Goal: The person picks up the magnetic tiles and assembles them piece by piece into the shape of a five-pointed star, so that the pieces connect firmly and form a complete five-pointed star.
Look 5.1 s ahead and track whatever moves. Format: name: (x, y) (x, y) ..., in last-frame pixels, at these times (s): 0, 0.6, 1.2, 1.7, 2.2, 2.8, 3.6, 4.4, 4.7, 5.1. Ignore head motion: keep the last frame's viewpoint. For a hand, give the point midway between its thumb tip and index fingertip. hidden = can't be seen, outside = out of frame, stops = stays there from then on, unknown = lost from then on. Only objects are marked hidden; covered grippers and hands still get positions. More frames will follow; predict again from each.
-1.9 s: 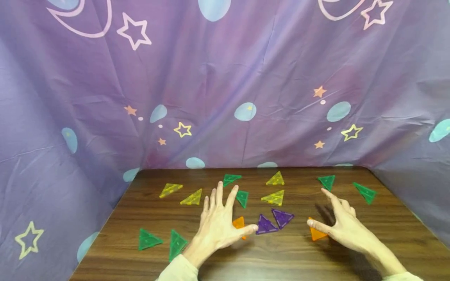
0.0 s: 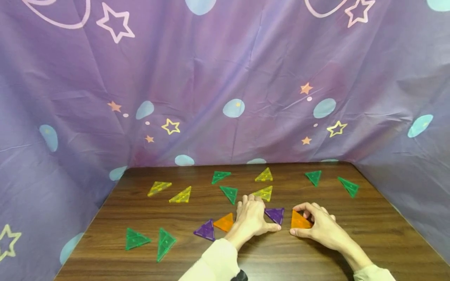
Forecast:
orange triangle tile: (299, 221) (291, 219) stops
orange triangle tile: (226, 222) (226, 222) (226, 222) (226, 222) (226, 222) (226, 222) (226, 222) (226, 222) (223, 227) (231, 235)
purple triangle tile: (255, 221) (255, 221) (255, 221) (255, 221) (259, 223) (265, 219) stops
left hand: (275, 215) (281, 215) (268, 213) (255, 218) (262, 219) (267, 215) (265, 210) (229, 218) (230, 224) (236, 228)

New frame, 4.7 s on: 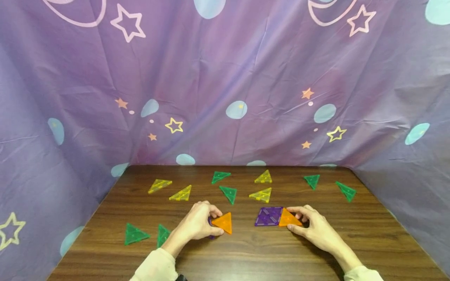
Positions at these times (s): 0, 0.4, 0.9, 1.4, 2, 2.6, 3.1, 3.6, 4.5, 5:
orange triangle tile: (224, 222) (232, 229) (239, 236) (249, 242) (253, 243) (259, 244) (279, 242) (289, 237) (292, 231) (291, 232)
left hand: (229, 223) (234, 228) (239, 234) (247, 237) (250, 240) (257, 242) (277, 239) (287, 233) (291, 227) (274, 213)
right hand: (291, 215) (291, 215) (291, 215) (291, 216) (303, 216) (300, 219) stops

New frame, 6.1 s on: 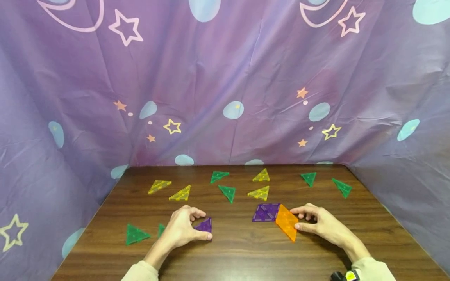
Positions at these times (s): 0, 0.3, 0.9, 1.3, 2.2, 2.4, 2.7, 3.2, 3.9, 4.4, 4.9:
orange triangle tile: (285, 215) (284, 215) (283, 214) (276, 214) (271, 216) stops
orange triangle tile: (289, 228) (289, 228) (287, 228) (280, 227) (275, 229) (275, 230) (275, 232) (279, 234) stops
purple triangle tile: (271, 210) (271, 210) (269, 210) (263, 210) (259, 211) stops
purple triangle tile: (261, 215) (261, 215) (259, 215) (253, 215) (249, 216) stops
purple triangle tile: (205, 227) (206, 226) (213, 230) (225, 231) (250, 229) stops
left hand: (215, 224) (217, 228) (218, 231) (229, 231) (253, 223) (251, 220) (250, 218) (250, 220) (252, 217) (274, 195) (307, 182)
right hand: (296, 217) (297, 217) (294, 217) (287, 218) (283, 219) (283, 219) (283, 219) (335, 196) (349, 188) (343, 191) (344, 189)

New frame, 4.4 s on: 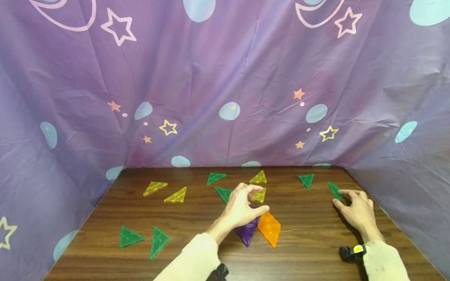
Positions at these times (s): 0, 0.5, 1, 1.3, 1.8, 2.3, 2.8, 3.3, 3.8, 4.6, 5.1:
green triangle tile: (335, 191) (336, 192) (336, 193) (335, 193) (335, 193) (331, 195) (325, 195) stops
green triangle tile: (307, 180) (307, 180) (307, 180) (307, 180) (309, 180) (309, 188) (314, 193) (317, 193) (314, 193) stops
left hand: (271, 198) (304, 184) (320, 181) (321, 178) (316, 187) (313, 188) (317, 194) (314, 184) (272, 176) (261, 180) (266, 187)
right hand: (340, 193) (341, 191) (342, 191) (341, 191) (341, 191) (333, 192) (328, 195) (328, 195) (328, 195) (309, 181) (273, 189)

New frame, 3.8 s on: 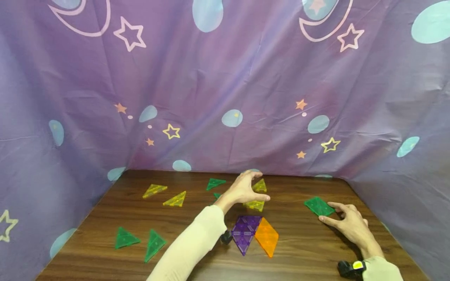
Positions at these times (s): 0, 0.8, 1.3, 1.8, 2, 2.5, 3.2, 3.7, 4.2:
yellow triangle tile: (256, 205) (256, 205) (256, 205) (260, 204) (264, 204) (264, 202) (262, 202) (265, 201) (266, 201)
yellow triangle tile: (260, 187) (260, 187) (260, 187) (252, 191) (252, 195) (254, 202) stops
left hand: (271, 185) (260, 188) (266, 195) (260, 201) stops
right hand: (328, 207) (309, 192) (272, 198) (270, 204) (273, 204) (276, 200) (271, 202) (273, 205) (273, 206)

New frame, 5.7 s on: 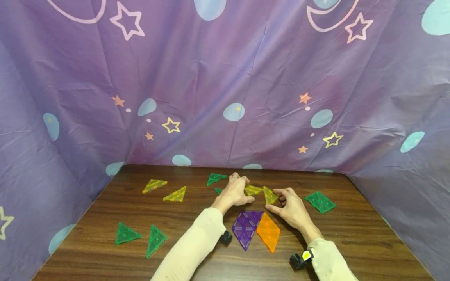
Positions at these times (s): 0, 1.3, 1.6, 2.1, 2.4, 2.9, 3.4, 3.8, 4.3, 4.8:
green triangle tile: (214, 179) (214, 179) (214, 179) (214, 179) (214, 179) (214, 179) (214, 179) (214, 180) (211, 188) (219, 194)
left hand: (257, 190) (264, 195) (263, 188) (231, 182) (218, 183) (219, 184) (221, 185) (220, 188) (221, 189) (225, 195)
right hand: (275, 196) (273, 198) (274, 196) (273, 195) (273, 190) (251, 182) (233, 192) (234, 197) stops

